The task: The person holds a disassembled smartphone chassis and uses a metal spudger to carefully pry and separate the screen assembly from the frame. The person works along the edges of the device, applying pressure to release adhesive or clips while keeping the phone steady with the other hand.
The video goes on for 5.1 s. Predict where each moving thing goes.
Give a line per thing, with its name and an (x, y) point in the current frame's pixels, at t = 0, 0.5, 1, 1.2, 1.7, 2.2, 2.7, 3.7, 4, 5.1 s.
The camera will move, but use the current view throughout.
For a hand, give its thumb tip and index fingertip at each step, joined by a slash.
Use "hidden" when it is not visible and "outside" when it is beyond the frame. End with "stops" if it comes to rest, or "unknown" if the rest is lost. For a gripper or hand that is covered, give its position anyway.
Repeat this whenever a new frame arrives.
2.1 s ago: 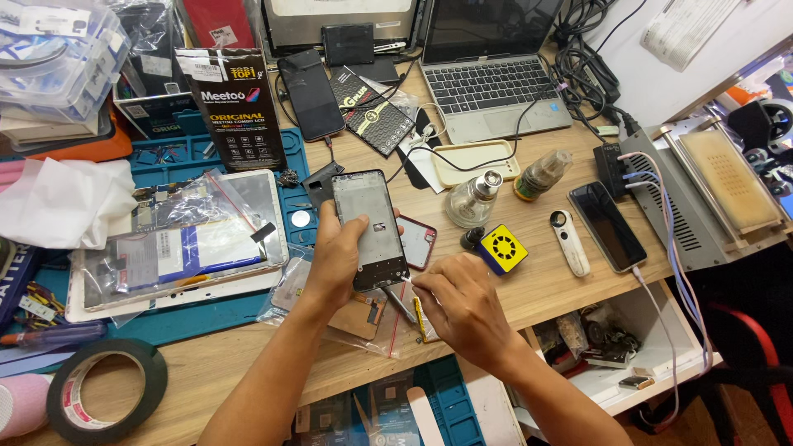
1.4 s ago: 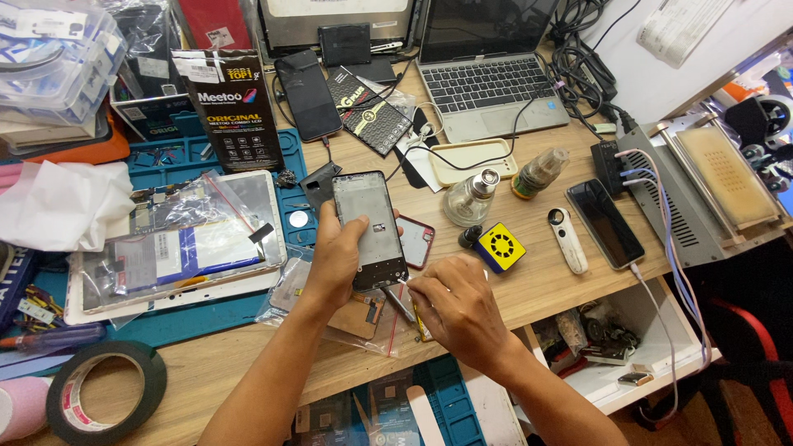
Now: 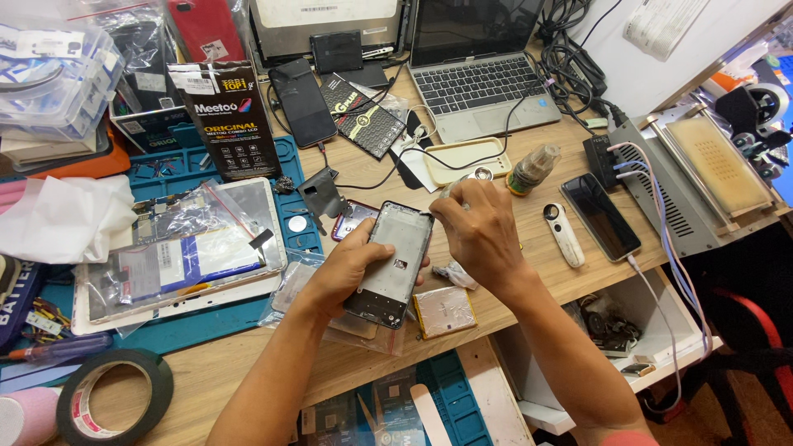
black smartphone chassis with grey plate: (390, 264) (387, 275) (318, 237) (320, 240) (330, 247) (364, 293) (370, 312) (247, 243) (250, 244) (178, 254)
silver metal spudger: (395, 308) (395, 308) (395, 308) (395, 308) (395, 308) (395, 308) (395, 308) (395, 308) (395, 308) (366, 300)
small white cotton swab: (428, 213) (439, 214) (494, 295) (490, 288) hidden hidden hidden hidden hidden hidden
left hand: (399, 254)/(405, 239) (393, 270)/(407, 248) (313, 234)/(325, 201) (316, 241)/(329, 205) (328, 246)/(339, 212) (349, 253)/(380, 260) (265, 267)/(378, 281) (173, 236)/(241, 199) (180, 236)/(249, 199) (78, 260)/(172, 203)
right hand: (436, 214)/(438, 216) (450, 219)/(450, 219) (494, 302)/(486, 294) (490, 293)/(484, 289) (472, 283)/(468, 281) (462, 293)/(451, 257) (441, 301)/(422, 285) (376, 263)/(380, 263) (372, 257)/(370, 252) (323, 236)/(322, 231)

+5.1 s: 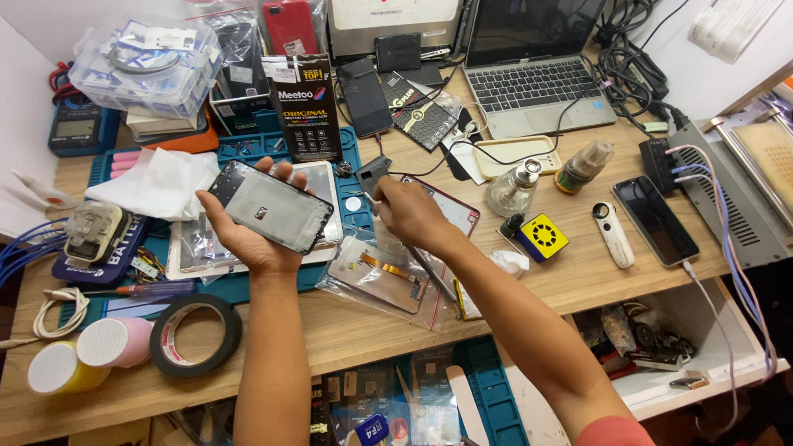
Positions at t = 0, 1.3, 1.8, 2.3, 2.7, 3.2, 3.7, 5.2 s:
black smartphone chassis with grey plate: (269, 207) (377, 249) (391, 234) (390, 230) (391, 230) (393, 231) stops
silver metal spudger: (421, 263) (522, 276) (495, 267) (506, 260) (495, 266) stops
left hand: (200, 200)/(267, 165) (323, 223)/(394, 206) (348, 209)/(400, 195) (344, 206)/(402, 195) (345, 206)/(401, 194) (347, 207)/(400, 196) (347, 211)/(397, 198) (354, 209)/(405, 203)
right hand: (381, 212)/(381, 208) (500, 279)/(470, 258) (457, 275)/(458, 262) (466, 270)/(462, 258) (458, 275)/(458, 264) stops

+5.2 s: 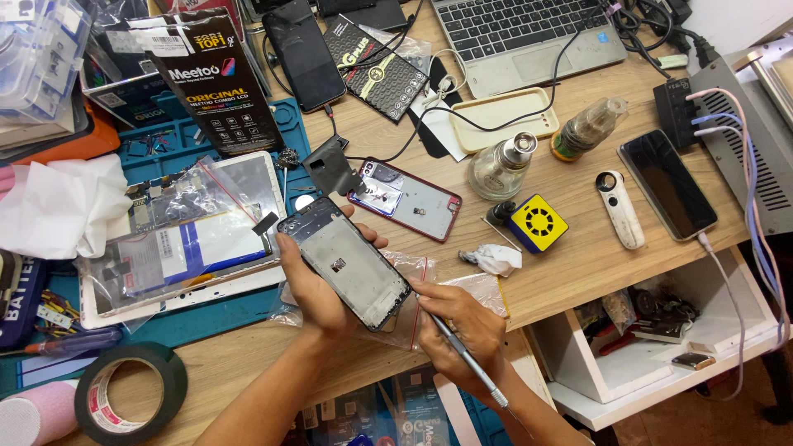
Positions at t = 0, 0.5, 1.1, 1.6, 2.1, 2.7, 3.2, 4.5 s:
left hand: (279, 242)/(351, 217) (280, 239)/(353, 216) (283, 239)/(358, 215) (289, 237)/(364, 216) (293, 239)/(367, 217) (301, 242)/(372, 221) (292, 239)/(369, 218) (297, 236)/(367, 218)

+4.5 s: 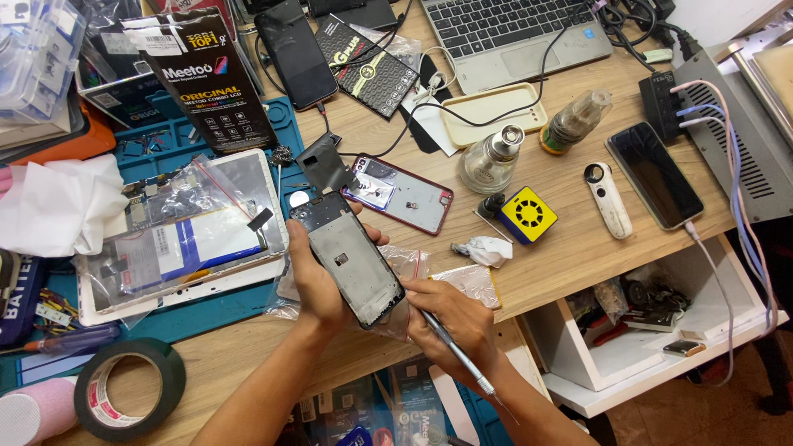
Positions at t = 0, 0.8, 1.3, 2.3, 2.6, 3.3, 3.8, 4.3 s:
left hand: (290, 227)/(359, 210) (295, 231)/(362, 212) (290, 229)/(360, 211) (293, 231)/(363, 215) stops
right hand: (410, 312)/(409, 302) (426, 315)/(418, 317) (418, 313)/(417, 314) (415, 309)/(408, 297) (415, 310)/(411, 298) (415, 310)/(411, 300) (412, 305)/(407, 296) (418, 311)/(413, 304)

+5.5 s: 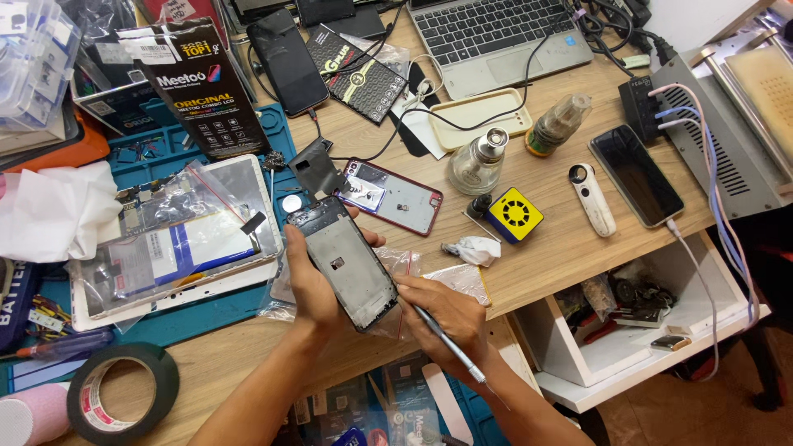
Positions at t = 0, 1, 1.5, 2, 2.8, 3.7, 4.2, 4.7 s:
right hand: (404, 306)/(400, 296) (411, 311)/(410, 307) (407, 310)/(407, 308) (409, 310)/(408, 305) (411, 312)/(413, 307) (409, 306)/(409, 299) stops

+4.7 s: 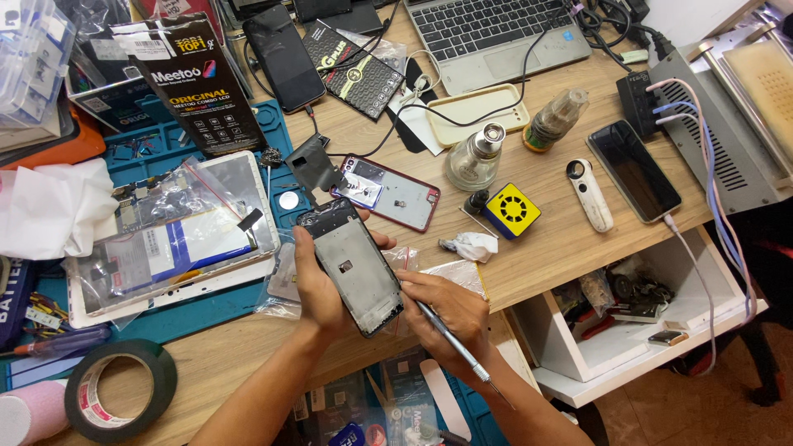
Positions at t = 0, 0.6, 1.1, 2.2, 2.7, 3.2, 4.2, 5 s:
black smartphone chassis with grey plate: (351, 266) (368, 277) (370, 281) (371, 284) (365, 280) (357, 277) (342, 267) (335, 262)
silver metal spudger: (447, 334) (445, 321) (432, 296) (427, 284) (432, 294) (436, 313) (445, 337) (449, 341)
left hand: (296, 234)/(366, 220) (320, 246)/(388, 230) (322, 247)/(386, 226) (325, 254)/(365, 222) (320, 241)/(369, 219) (304, 248)/(374, 225) (287, 240)/(360, 215) (274, 237)/(347, 211)
right hand: (405, 299)/(403, 293) (404, 282)/(402, 283) (394, 256)/(391, 259) (387, 245)/(382, 244) (387, 256)/(383, 259) (392, 275)/(390, 280) (399, 301)/(396, 305) (405, 312)/(398, 306)

